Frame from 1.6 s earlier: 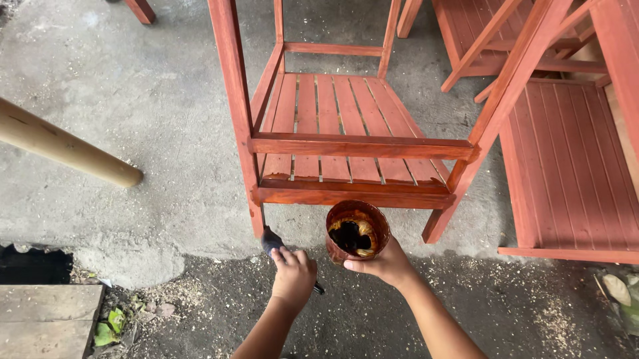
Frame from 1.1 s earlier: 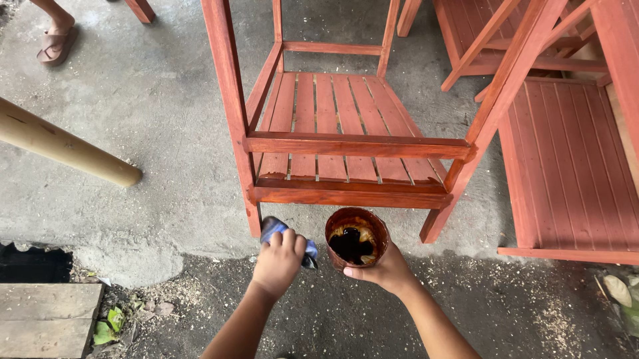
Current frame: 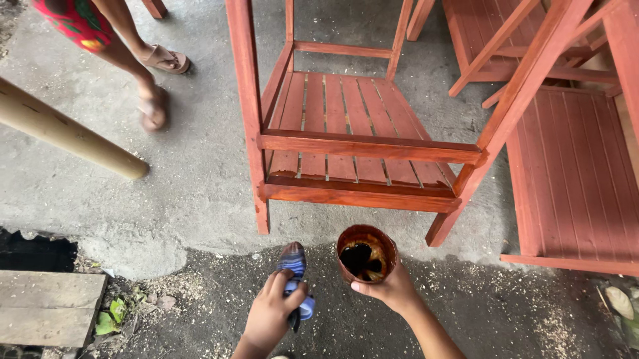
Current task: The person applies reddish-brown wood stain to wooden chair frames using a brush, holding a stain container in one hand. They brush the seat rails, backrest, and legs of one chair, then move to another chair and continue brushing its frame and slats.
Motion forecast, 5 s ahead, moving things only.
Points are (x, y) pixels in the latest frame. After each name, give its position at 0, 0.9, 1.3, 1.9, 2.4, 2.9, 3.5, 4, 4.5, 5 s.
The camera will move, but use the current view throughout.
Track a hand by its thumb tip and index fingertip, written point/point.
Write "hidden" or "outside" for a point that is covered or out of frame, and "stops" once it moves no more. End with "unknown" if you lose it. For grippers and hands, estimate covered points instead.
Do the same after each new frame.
brush wrapped in blue sock: (294, 282) (227, 251) (273, 247) (318, 206) (419, 137) outside outside outside outside outside
cut plastic stain container: (366, 255) (343, 277) (352, 283) (417, 261) (505, 189) (632, 172) outside outside (610, 162) (623, 161)
left hand: (293, 303)/(304, 287) (220, 254)/(220, 244) (267, 246)/(260, 230) (305, 210)/(300, 195) (410, 138)/(402, 128) outside outside outside outside outside
right hand: (351, 287)/(368, 239) (323, 311)/(355, 260) (331, 319)/(371, 259) (394, 298)/(444, 240) (495, 233)/(508, 157) (619, 237)/(617, 117) outside outside/(638, 133) (602, 174)/(600, 119) (611, 172)/(611, 119)

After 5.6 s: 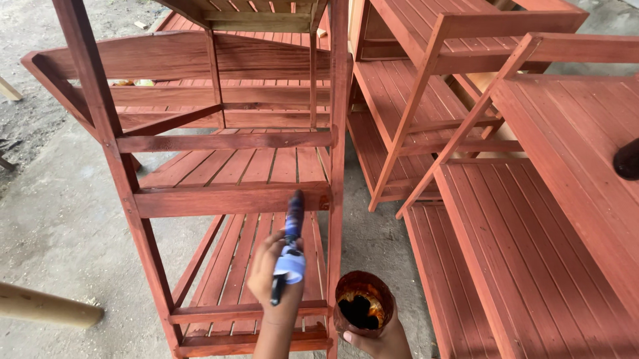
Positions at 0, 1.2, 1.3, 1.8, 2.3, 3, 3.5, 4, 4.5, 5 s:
brush wrapped in blue sock: (291, 247) (140, 242) (132, 245) (195, 236) (203, 234) (323, 238) (140, 247) (102, 201) (205, 164) (316, 162)
cut plastic stain container: (363, 304) (321, 291) (322, 289) (341, 296) (356, 300) (379, 314) (342, 306) (302, 269) (343, 236) (371, 216)
left hand: (298, 241)/(284, 242) (148, 236)/(133, 242) (139, 238)/(124, 240) (200, 242)/(191, 229) (208, 234)/(193, 223) (326, 240)/(320, 230) (152, 243)/(137, 240) (109, 200)/(95, 197) (214, 185)/(202, 160) (320, 170)/(313, 151)
right hand: (348, 328)/(373, 283) (304, 316)/(328, 271) (303, 315)/(326, 269) (322, 321)/(346, 279) (339, 324)/(358, 280) (356, 342)/(383, 298) (318, 327)/(358, 284) (278, 288)/(320, 255) (323, 257)/(359, 221) (354, 243)/(390, 195)

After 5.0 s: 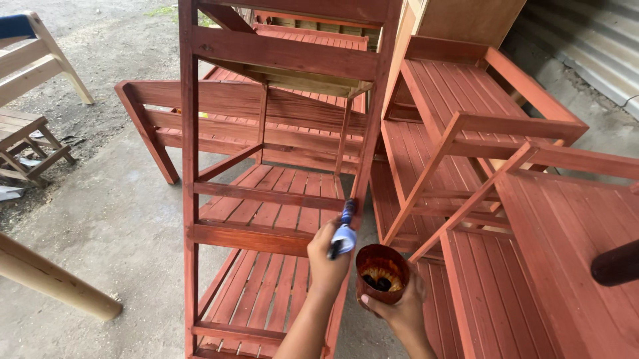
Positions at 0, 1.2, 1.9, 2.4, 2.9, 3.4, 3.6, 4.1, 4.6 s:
brush wrapped in blue sock: (344, 229) (267, 217) (183, 185) (267, 240) (249, 215) (235, 223) (232, 195) (192, 60) (233, 33)
cut plastic stain container: (381, 276) (318, 257) (284, 233) (274, 238) (275, 238) (278, 235) (277, 212) (267, 127) (273, 114)
left hand: (347, 235)/(344, 221) (273, 216)/(264, 217) (193, 196)/(183, 180) (261, 247)/(283, 230) (239, 228)/(257, 209) (234, 231)/(237, 212) (230, 200)/(235, 183) (193, 79)/(195, 54) (254, 43)/(251, 35)
right hand: (363, 298)/(400, 261) (298, 281)/(327, 253) (264, 258)/(303, 217) (245, 261)/(281, 219) (253, 258)/(289, 217) (258, 252)/(293, 214) (258, 231)/(290, 192) (254, 145)/(271, 110) (263, 135)/(283, 94)

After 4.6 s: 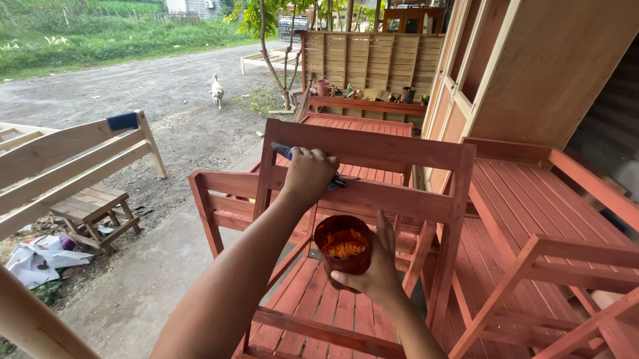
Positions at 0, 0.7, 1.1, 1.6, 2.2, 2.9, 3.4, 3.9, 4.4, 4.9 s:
brush wrapped in blue sock: (308, 165) (330, 143) (318, 135) (330, 149) (435, 165) (408, 156) (290, 141) (346, 132) (403, 166) (392, 180)
cut plastic stain container: (343, 249) (337, 248) (340, 249) (341, 252) (394, 258) (386, 255) (389, 252) (436, 262) (435, 274) (437, 275)
left hand: (326, 173)/(325, 166) (319, 148)/(321, 141) (309, 140)/(310, 132) (335, 160)/(333, 134) (439, 176)/(438, 146) (412, 170)/(404, 146) (294, 154)/(290, 133) (360, 135)/(337, 114) (410, 160)/(391, 158) (386, 170)/(375, 178)
right hand: (332, 275)/(354, 227) (323, 275)/(344, 226) (327, 277)/(351, 226) (332, 281)/(351, 230) (382, 287)/(414, 229) (374, 284)/(399, 230) (377, 278)/(403, 226) (419, 287)/(448, 241) (425, 304)/(443, 254) (422, 301)/(440, 256)

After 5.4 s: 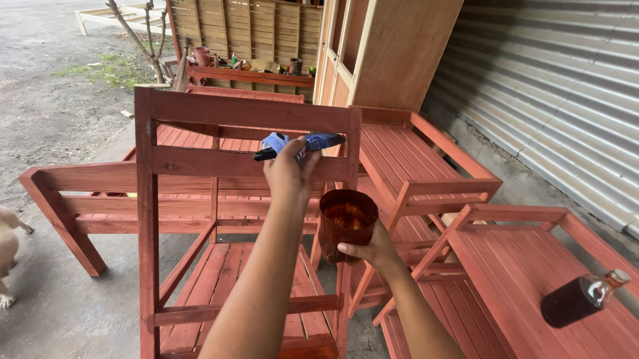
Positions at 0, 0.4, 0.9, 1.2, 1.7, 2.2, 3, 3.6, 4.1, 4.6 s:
brush wrapped in blue sock: (298, 146) (308, 154) (321, 141) (320, 135) (309, 125) (302, 126) (179, 104) (242, 132) (320, 130) (176, 116)
cut plastic stain container: (346, 224) (351, 228) (356, 230) (353, 229) (353, 227) (350, 224) (285, 213) (328, 210) (357, 209) (318, 193)
left hand: (299, 139)/(291, 137) (306, 147)/(301, 152) (323, 138)/(316, 136) (323, 134)/(319, 126) (313, 123)/(302, 115) (306, 112)/(292, 109) (182, 94)/(163, 85) (238, 130)/(232, 127) (328, 132)/(313, 122) (178, 111)/(164, 113)
right hand: (341, 246)/(350, 210) (343, 250)/(357, 209) (349, 251)/(359, 212) (346, 249)/(356, 211) (346, 249)/(357, 212) (343, 248)/(351, 211) (280, 239)/(295, 194) (317, 234)/(336, 195) (340, 227)/(369, 197) (301, 211)/(324, 180)

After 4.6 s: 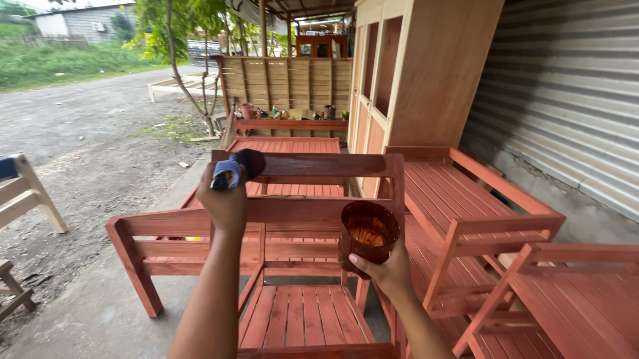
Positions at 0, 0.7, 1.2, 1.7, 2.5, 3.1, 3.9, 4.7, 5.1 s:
brush wrapped in blue sock: (236, 170) (362, 171) (228, 171) (318, 174) (384, 185) (393, 190) (198, 177) (438, 186) (370, 187)
cut plastic stain container: (368, 236) (402, 242) (382, 239) (383, 247) (443, 267) (434, 266) (392, 266) (442, 285) (432, 282)
left hand: (237, 165)/(226, 168) (368, 183)/(366, 169) (227, 173)/(222, 170) (326, 185)/(324, 171) (386, 192)/(383, 177) (395, 200)/(392, 187) (202, 178)/(196, 176) (437, 200)/(437, 181) (374, 192)/(370, 179)
right hand: (353, 256)/(374, 223) (384, 259)/(414, 233) (365, 258)/(396, 225) (366, 273)/(395, 238) (424, 290)/(455, 255) (413, 289)/(444, 255) (374, 292)/(400, 256) (422, 307)/(455, 272) (411, 303)/(438, 271)

